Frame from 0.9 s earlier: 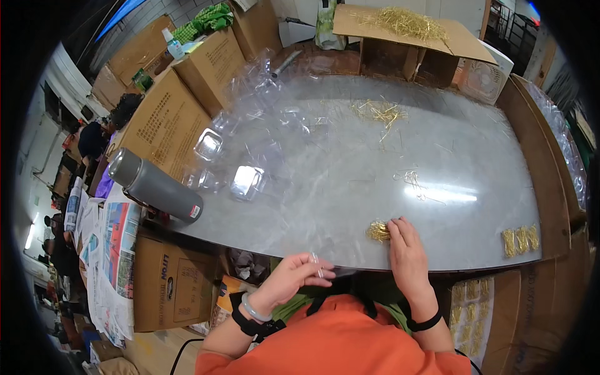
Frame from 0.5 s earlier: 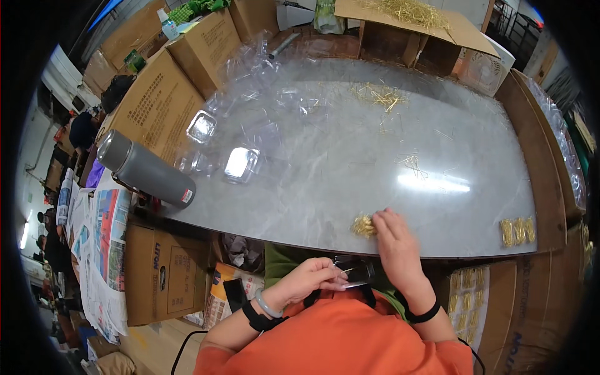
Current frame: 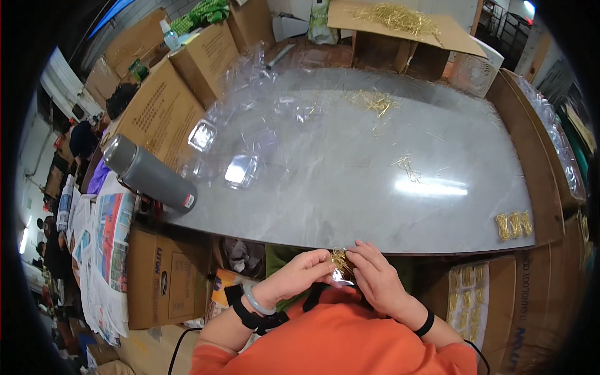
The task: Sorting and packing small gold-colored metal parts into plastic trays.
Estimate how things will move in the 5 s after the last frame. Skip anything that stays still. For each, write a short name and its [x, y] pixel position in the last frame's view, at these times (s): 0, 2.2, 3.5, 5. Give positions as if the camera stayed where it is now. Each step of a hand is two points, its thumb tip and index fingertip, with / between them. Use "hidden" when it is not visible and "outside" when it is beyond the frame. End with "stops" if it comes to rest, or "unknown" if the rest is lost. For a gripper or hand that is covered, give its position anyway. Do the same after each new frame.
clear plastic clamshell tray: [343, 269] [362, 223] [364, 222] [367, 228]
bunch of gold pins: [341, 262] [361, 222] [364, 221] [366, 228]
left hand: [332, 263]/[344, 265] [360, 239]/[358, 205] [366, 239]/[355, 205] [364, 243]/[358, 210]
right hand: [355, 272]/[349, 254] [374, 228]/[378, 216] [379, 230]/[380, 221] [384, 209]/[386, 209]

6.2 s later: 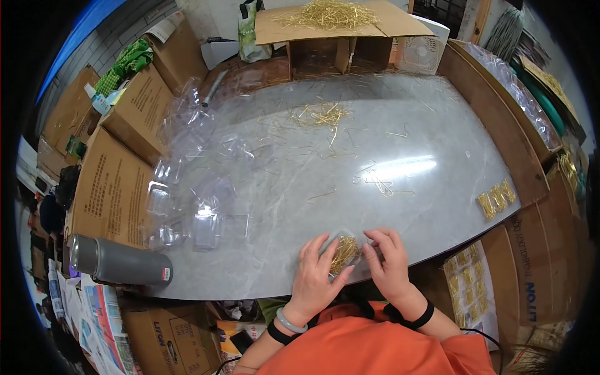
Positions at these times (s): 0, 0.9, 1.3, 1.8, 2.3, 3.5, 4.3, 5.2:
clear plastic clamshell tray: [344, 254] [339, 256] [340, 258] [339, 260] [340, 263] [333, 261] [309, 241] [308, 241]
bunch of gold pins: [344, 254] [338, 255] [340, 257] [339, 260] [340, 263] [332, 261] [310, 241] [309, 240]
left hand: [349, 268]/[336, 241] [346, 265]/[332, 241] [348, 267]/[334, 242] [349, 269]/[335, 243] [349, 269]/[335, 245] [322, 256]/[317, 236] [321, 260]/[310, 236] [324, 257]/[312, 235]
right hand: [362, 249]/[366, 235] [362, 254]/[364, 237] [365, 247]/[362, 234] [361, 246]/[363, 239] [357, 249]/[358, 244] [336, 270]/[341, 234] [342, 209]/[339, 173] [324, 199]/[309, 189]

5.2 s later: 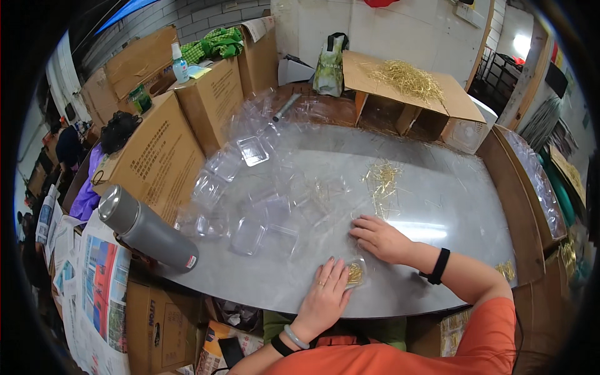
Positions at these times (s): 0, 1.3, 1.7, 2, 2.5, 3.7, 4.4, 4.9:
clear plastic clamshell tray: [352, 273] [352, 275] [338, 274] [327, 254] stops
bunch of gold pins: [353, 273] [353, 275] [338, 274] [327, 254] stops
bunch of gold pins: hidden [383, 265] [390, 268] [387, 263] [388, 272] [373, 280] [372, 285] [371, 292]
left hand: [350, 291]/[346, 270] [346, 290]/[344, 270] [334, 288]/[328, 264] [346, 312]/[348, 300] [369, 298]/[367, 276] [367, 304]/[370, 270] stops
right hand: [362, 242]/[352, 230] [386, 283]/[384, 253] [380, 287]/[385, 263] [380, 287]/[379, 269] [394, 299]/[400, 281] [383, 298]/[382, 283] [383, 288]/[384, 261] [383, 298]/[378, 287]

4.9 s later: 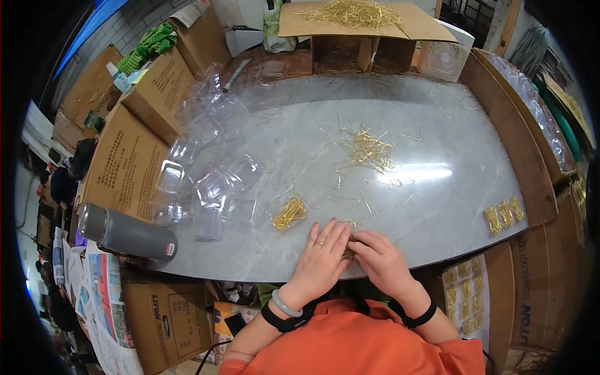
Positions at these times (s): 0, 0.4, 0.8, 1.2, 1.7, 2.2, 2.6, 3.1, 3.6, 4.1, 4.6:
left hand: [349, 262]/[346, 227] [353, 263]/[345, 226] [347, 264]/[344, 227] [345, 258]/[341, 227] [347, 265]/[340, 219] [325, 267]/[321, 232] [344, 261]/[341, 224] [352, 261]/[352, 230] [349, 262]/[349, 224] [333, 274]/[323, 240] [339, 266]/[335, 248]
right hand: [363, 254]/[354, 242] [357, 246]/[365, 213] [366, 261]/[363, 235] [354, 259]/[348, 235] [357, 259]/[350, 223] [350, 265]/[352, 233] [352, 268]/[354, 230] [366, 260]/[363, 230] [357, 261]/[354, 234] [354, 263]/[349, 245] [363, 262]/[355, 242]

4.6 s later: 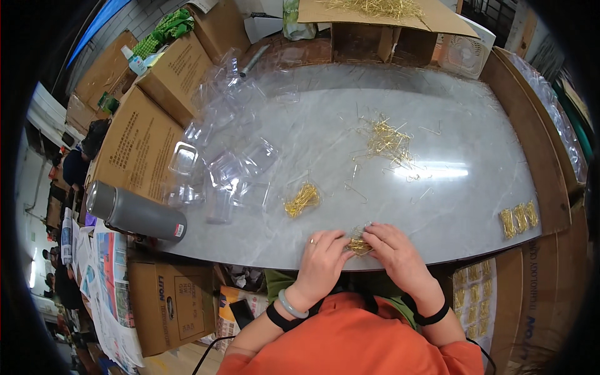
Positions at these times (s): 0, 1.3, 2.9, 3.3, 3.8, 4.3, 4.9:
clear plastic clamshell tray: [219, 206] [219, 206] [222, 203] [326, 288] [331, 296] [342, 244] [342, 243]
bunch of gold pins: [358, 245] [375, 245] [361, 237] [351, 241] [328, 299] [337, 244] [342, 243]
left hand: [350, 257]/[346, 238] [361, 257]/[366, 229] [241, 227]/[236, 230] [317, 292]/[312, 273] [323, 303]/[332, 276] [330, 251]/[319, 223] [345, 263]/[330, 230]
right hand: [374, 255]/[368, 234] [376, 272]/[388, 230] [379, 245]/[373, 230] [370, 249]/[363, 233] [346, 304]/[335, 290] [353, 249]/[348, 237] [347, 254]/[343, 232]

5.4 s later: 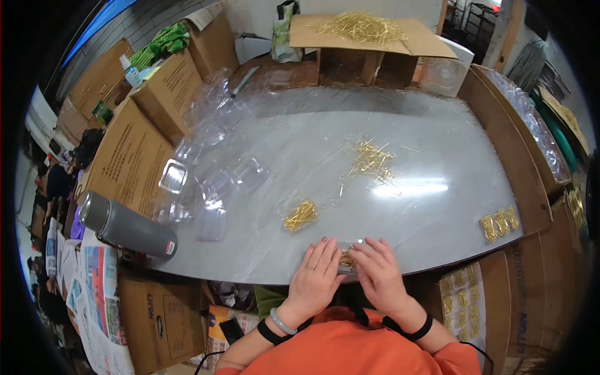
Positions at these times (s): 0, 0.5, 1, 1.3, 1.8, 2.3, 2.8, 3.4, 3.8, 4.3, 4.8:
clear plastic clamshell tray: [347, 259] [323, 248] [324, 246] [324, 245] [316, 244] [305, 238] [290, 236] stops
bunch of gold pins: [347, 259] [323, 248] [324, 246] [324, 245] [316, 244] [305, 238] [290, 236] stops
bunch of loose gold pins: hidden [358, 157] [354, 188] [354, 188] [354, 198] [387, 228] [373, 223] [358, 238] [358, 234] [360, 240] [359, 240]
left hand: [341, 277]/[339, 250] [325, 266]/[314, 242] [328, 265]/[315, 243] [327, 264]/[315, 242] [324, 263]/[311, 238] [311, 260]/[301, 239] [366, 267]/[340, 229] [366, 264]/[339, 221] [366, 260]/[346, 221] [357, 260]/[360, 235] [356, 258]/[344, 222]
right hand: [360, 268]/[352, 251] [379, 171]/[362, 161] [374, 181]/[372, 152] [369, 170]/[368, 142] [358, 210]/[351, 184] [386, 243]/[398, 209] [373, 232]/[380, 210] [376, 243]/[375, 222] [370, 249]/[371, 224] [368, 211]/[369, 194] [364, 223]/[359, 211]

